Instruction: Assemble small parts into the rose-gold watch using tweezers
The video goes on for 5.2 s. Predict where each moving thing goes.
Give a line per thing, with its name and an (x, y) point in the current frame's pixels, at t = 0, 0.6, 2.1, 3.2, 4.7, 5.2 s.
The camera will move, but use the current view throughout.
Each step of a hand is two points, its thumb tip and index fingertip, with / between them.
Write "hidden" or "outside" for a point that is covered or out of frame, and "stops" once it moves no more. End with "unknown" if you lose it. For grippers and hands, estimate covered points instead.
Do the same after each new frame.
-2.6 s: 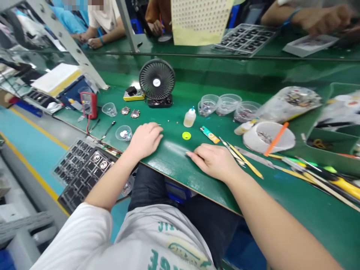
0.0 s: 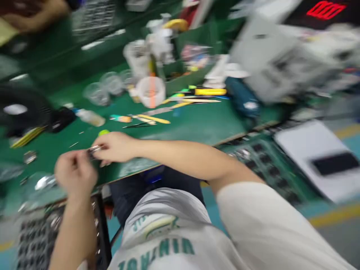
rose-gold watch case: (94, 151) (83, 157) (93, 155) (96, 162) (110, 167) (110, 167)
black tweezers: (137, 125) (137, 125) (137, 125) (137, 125) (127, 154) (127, 155)
left hand: (99, 145)/(98, 145) (73, 156)/(77, 152) (84, 158)/(87, 158) (101, 171)/(90, 156) (115, 174)/(108, 162) (115, 174)/(108, 162)
right hand: (86, 160)/(89, 162) (79, 163)/(83, 158) (95, 157)/(90, 157) (99, 162)/(96, 161) (103, 163)/(107, 160) (103, 163)/(108, 160)

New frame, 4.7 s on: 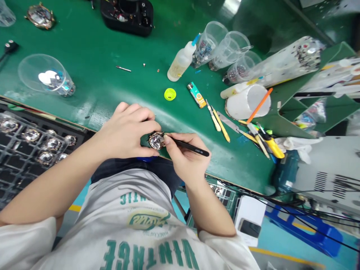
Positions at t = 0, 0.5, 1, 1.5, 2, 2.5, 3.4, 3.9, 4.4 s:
black tweezers: (187, 146) (186, 147) (186, 147) (192, 150) (186, 148) (184, 149) (182, 154) (200, 173) (286, 194)
right hand: (165, 138)/(168, 136) (165, 138)/(167, 136) (164, 140)/(168, 137) (169, 147)/(176, 147) (165, 141)/(170, 138) (164, 141)/(169, 140) (163, 145)/(167, 145) (187, 171)/(194, 170) (279, 194)/(287, 191)

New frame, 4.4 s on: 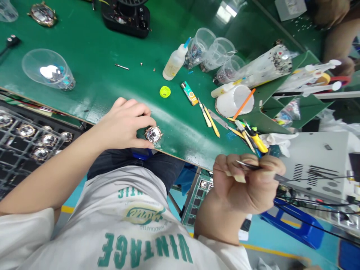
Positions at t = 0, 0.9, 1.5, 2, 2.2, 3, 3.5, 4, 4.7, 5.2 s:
black tweezers: (260, 170) (172, 136) (183, 139) (216, 150) (240, 149) (194, 146) (185, 146) (183, 150) (185, 170) (185, 153)
right hand: (253, 167)/(260, 167) (152, 135)/(158, 132) (165, 139)/(173, 139) (212, 150)/(217, 149) (236, 148)/(243, 147) (179, 140)/(189, 140) (166, 143)/(173, 141) (167, 147)/(174, 148) (167, 176)/(179, 172) (168, 150)/(178, 151)

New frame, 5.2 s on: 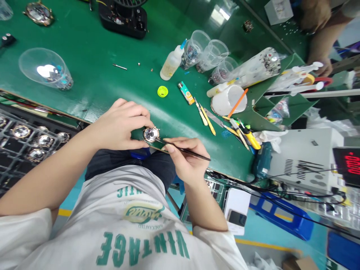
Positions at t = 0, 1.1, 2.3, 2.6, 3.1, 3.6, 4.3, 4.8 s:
rose-gold watch case: (151, 134) (151, 133) (155, 128) (155, 129) (155, 130) (155, 130) (150, 130) (149, 132)
black tweezers: (184, 150) (169, 151) (205, 146) (211, 147) (206, 150) (206, 148) (197, 145) (200, 148)
left hand: (148, 142)/(151, 129) (148, 140)/(151, 129) (163, 138)/(162, 139) (206, 196)/(171, 184) (359, 28)/(336, 34) (160, 123)/(164, 106) (155, 138)/(152, 124) (155, 137)/(150, 126)
right hand: (167, 148)/(176, 148) (153, 148)/(155, 148) (198, 137)/(193, 140) (201, 139)/(197, 141) (192, 147)/(193, 147) (194, 141)/(189, 139) (181, 138)/(182, 138) (181, 140)/(180, 138)

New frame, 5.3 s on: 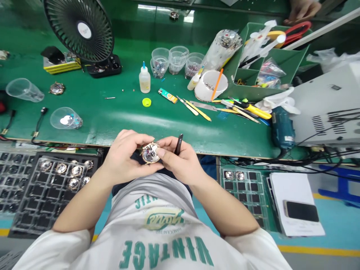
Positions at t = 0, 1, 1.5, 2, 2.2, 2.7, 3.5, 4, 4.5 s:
rose-gold watch case: (150, 153) (149, 159) (147, 139) (146, 138) (147, 138) stops
black tweezers: (178, 146) (176, 153) (183, 123) (177, 117) (175, 115) (175, 115) (175, 115) (175, 115) hidden
small squeeze bottle with blue nozzle: (145, 79) (145, 79) (145, 79) (146, 76) (174, 113) (173, 148) (168, 147) (175, 144) (155, 78)
left hand: (160, 161)/(152, 141) (159, 170)/(152, 152) (153, 146)/(147, 133) (152, 144)/(147, 132) (152, 146)/(148, 132) (154, 147)/(147, 133) (153, 147)/(147, 134) stops
right hand: (154, 151)/(155, 148) (152, 156)/(151, 153) (181, 123)/(180, 122) (141, 83)/(149, 78) (162, 119)/(169, 111) (165, 155)/(173, 143) (162, 153)/(168, 143) (168, 150)/(172, 135) (150, 88)/(153, 78)

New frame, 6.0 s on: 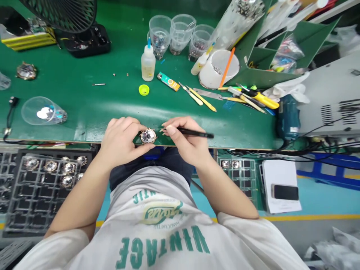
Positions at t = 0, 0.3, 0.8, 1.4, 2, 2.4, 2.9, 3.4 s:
black tweezers: (188, 132) (175, 133) (171, 135) (171, 135) (164, 152) (169, 139) (177, 135) (174, 133)
right hand: (166, 128)/(167, 129) (159, 134)/(158, 127) (156, 136)/(156, 133) (157, 135)/(157, 134) (154, 142)/(149, 144) (157, 137)/(155, 136) (158, 134)/(160, 131) (157, 133)/(159, 132)

